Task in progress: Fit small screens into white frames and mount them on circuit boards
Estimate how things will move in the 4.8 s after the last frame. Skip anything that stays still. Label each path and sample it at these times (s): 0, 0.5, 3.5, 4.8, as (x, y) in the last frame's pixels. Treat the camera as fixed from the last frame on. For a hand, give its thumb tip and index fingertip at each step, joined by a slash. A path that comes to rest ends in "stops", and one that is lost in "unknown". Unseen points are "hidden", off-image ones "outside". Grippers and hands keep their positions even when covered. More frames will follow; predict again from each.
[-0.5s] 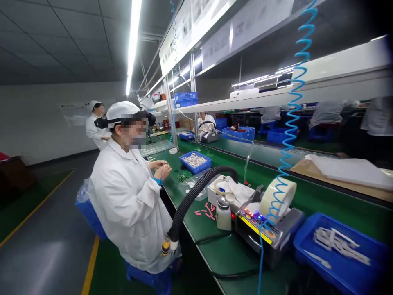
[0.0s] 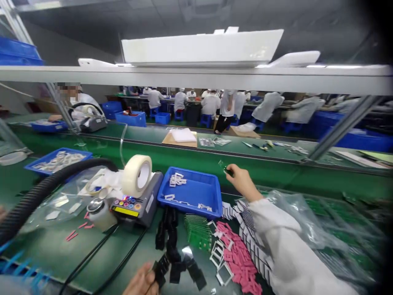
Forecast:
green circuit board: (223, 167) (223, 181) hidden hidden
right hand: (224, 174)/(225, 171) (227, 183)/(228, 181) unknown

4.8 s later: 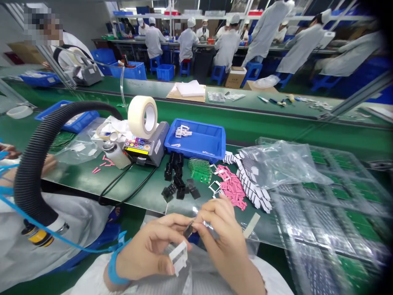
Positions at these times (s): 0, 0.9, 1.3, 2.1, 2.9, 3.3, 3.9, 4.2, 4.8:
white plastic frame: (179, 257) (170, 230) (152, 248) (167, 265) (159, 222) (164, 224) (169, 207) (177, 207) (181, 209)
small dark screen: (190, 229) (180, 221) (177, 227) (178, 230) (172, 209) (179, 212) (188, 210) (179, 206) (181, 208)
clear protective film: hidden hidden hidden hidden (190, 218) (199, 216) (201, 217) (196, 217) (202, 214)
left hand: (175, 271)/(193, 250) (165, 226)/(180, 220) (143, 237)/(168, 242) (164, 293)/(184, 253) (153, 215)/(171, 217) (157, 217)/(176, 217) (168, 213)/(172, 196) (179, 215)/(175, 198) (176, 203)/(184, 198)
right hand: (199, 217)/(196, 225) (178, 220)/(176, 211) (181, 252)/(181, 215) (187, 215)/(188, 223) (194, 214)/(196, 225) (186, 222)/(184, 201) (189, 214)/(194, 210) (180, 213)/(191, 213) (226, 185)/(226, 185)

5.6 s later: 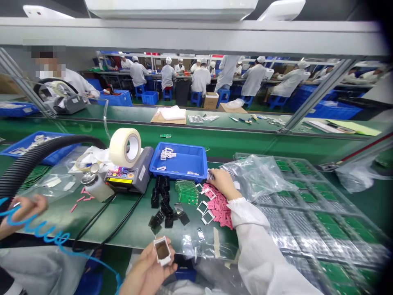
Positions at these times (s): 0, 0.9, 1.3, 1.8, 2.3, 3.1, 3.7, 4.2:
white plastic frame: (162, 251) (167, 273) (159, 274) (155, 275) (157, 273) (169, 284) (170, 269) (173, 256)
small dark screen: (162, 250) (166, 271) (158, 272) (155, 273) (157, 271) hidden hidden hidden
white backlight panel: (211, 175) (173, 239) (167, 248) (170, 249) (194, 243) (169, 283) (170, 269) (173, 257)
pink connector strip: hidden hidden hidden hidden hidden hidden (210, 205) (193, 237)
clear protective film: hidden hidden (191, 251) (188, 251) (185, 251) (193, 246) (196, 244) (196, 244)
left hand: (156, 245)/(167, 239) (159, 281)/(175, 255) (150, 276)/(167, 258) (146, 275)/(165, 265) (151, 267)/(172, 264) (164, 274)/(182, 266) (163, 263)/(180, 255) (166, 250)/(183, 241)
right hand: (206, 177)/(208, 173) (176, 234)/(169, 224) (177, 249)/(173, 256) (183, 243)/(178, 250) (196, 251)/(192, 244) (190, 273)/(181, 263) (211, 206)/(209, 208) (198, 226)/(197, 230)

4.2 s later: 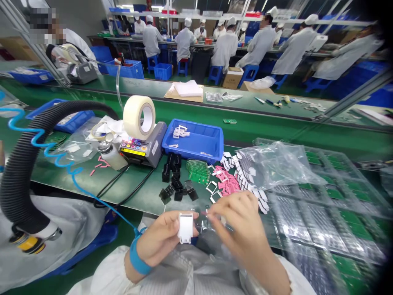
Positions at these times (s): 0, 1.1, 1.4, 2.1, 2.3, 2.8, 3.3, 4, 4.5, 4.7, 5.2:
white plastic frame: (185, 227) (167, 248) (155, 225) (146, 221) (87, 229) (104, 222) (120, 211) (116, 195) (112, 204) (113, 207) (114, 210)
small dark screen: hidden hidden hidden hidden (87, 228) (104, 221) (120, 211) (117, 195) (112, 204) (114, 207) (115, 210)
white backlight panel: (185, 228) (167, 248) (154, 226) hidden hidden hidden hidden hidden hidden hidden hidden
pink connector strip: (207, 213) (175, 236) (163, 220) hidden hidden hidden hidden hidden hidden hidden hidden
left hand: (180, 221)/(196, 215) (164, 232)/(188, 233) (154, 235)/(162, 209) (142, 230)/(147, 217) (89, 230)/(91, 220) (97, 225)/(100, 212) (120, 208)/(121, 204) (112, 196)/(119, 187) (108, 205)/(115, 198) (109, 207)/(117, 200) (111, 211)/(118, 203)
right hand: (214, 204)/(211, 208) (179, 253)/(166, 230) (156, 235)/(162, 217) (148, 227)/(150, 216) (158, 223)/(155, 211) (158, 253)/(154, 252) (141, 161)/(138, 146) (132, 158)/(135, 162) (140, 166)/(140, 168) (147, 165)/(145, 166) (139, 173)/(140, 177)

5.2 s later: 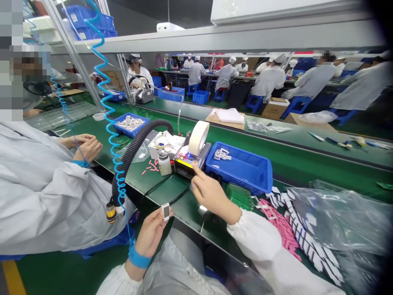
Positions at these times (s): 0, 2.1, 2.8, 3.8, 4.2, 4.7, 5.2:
white plastic frame: (166, 211) (183, 217) (172, 210) (216, 229) (195, 235) (208, 230) (221, 229)
small dark screen: (166, 211) (183, 217) (172, 209) (217, 229) (196, 236) (210, 232) (222, 230)
clear protective film: hidden (242, 251) (185, 192) (242, 242) (236, 236) (238, 235) (247, 239)
left hand: (165, 211)/(168, 206) (181, 215)/(184, 212) (171, 209)/(174, 204) (215, 230)/(217, 222) (196, 234)/(197, 222) (206, 235)/(206, 219) (219, 229)/(223, 223)
right hand: (194, 184)/(193, 188) (247, 250)/(241, 250) (187, 187)/(190, 194) (222, 224)/(223, 234) (236, 225)/(239, 236) (245, 227)/(245, 238) (227, 222)/(229, 232)

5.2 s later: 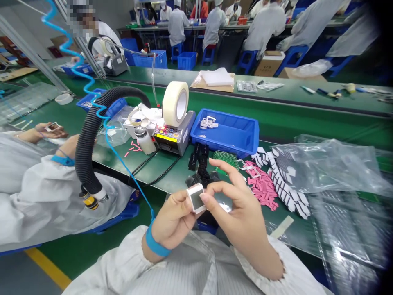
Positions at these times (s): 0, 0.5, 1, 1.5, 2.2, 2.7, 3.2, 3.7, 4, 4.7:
white plastic frame: (197, 198) (195, 197) (194, 197) (181, 189) (205, 197) (194, 190) (207, 192) (208, 199) (202, 202) (199, 209)
white backlight panel: hidden hidden hidden hidden (205, 197) (194, 189) (207, 191) hidden hidden hidden
pink connector strip: hidden hidden hidden hidden (208, 206) (193, 199) (203, 200) hidden hidden hidden
green circuit board: hidden hidden hidden hidden (237, 166) (224, 165) (235, 192) (222, 200) (216, 206) (214, 210)
left hand: (193, 200)/(201, 192) (192, 197)/(198, 190) (192, 197)/(198, 189) (183, 189)/(186, 188) (201, 195)/(206, 188) (188, 184)/(199, 182) (197, 180)/(211, 188) (206, 192)/(218, 209) (201, 194)/(211, 210) (199, 200)/(207, 216)
right hand: (203, 190)/(205, 200) (201, 196)/(205, 207) (202, 191)/(203, 200) (176, 237)/(179, 190) (223, 197)/(218, 191) (232, 172)/(231, 171) (235, 176)/(229, 176) (220, 176)/(217, 176) (212, 180)/(210, 181) (207, 185)/(205, 185)

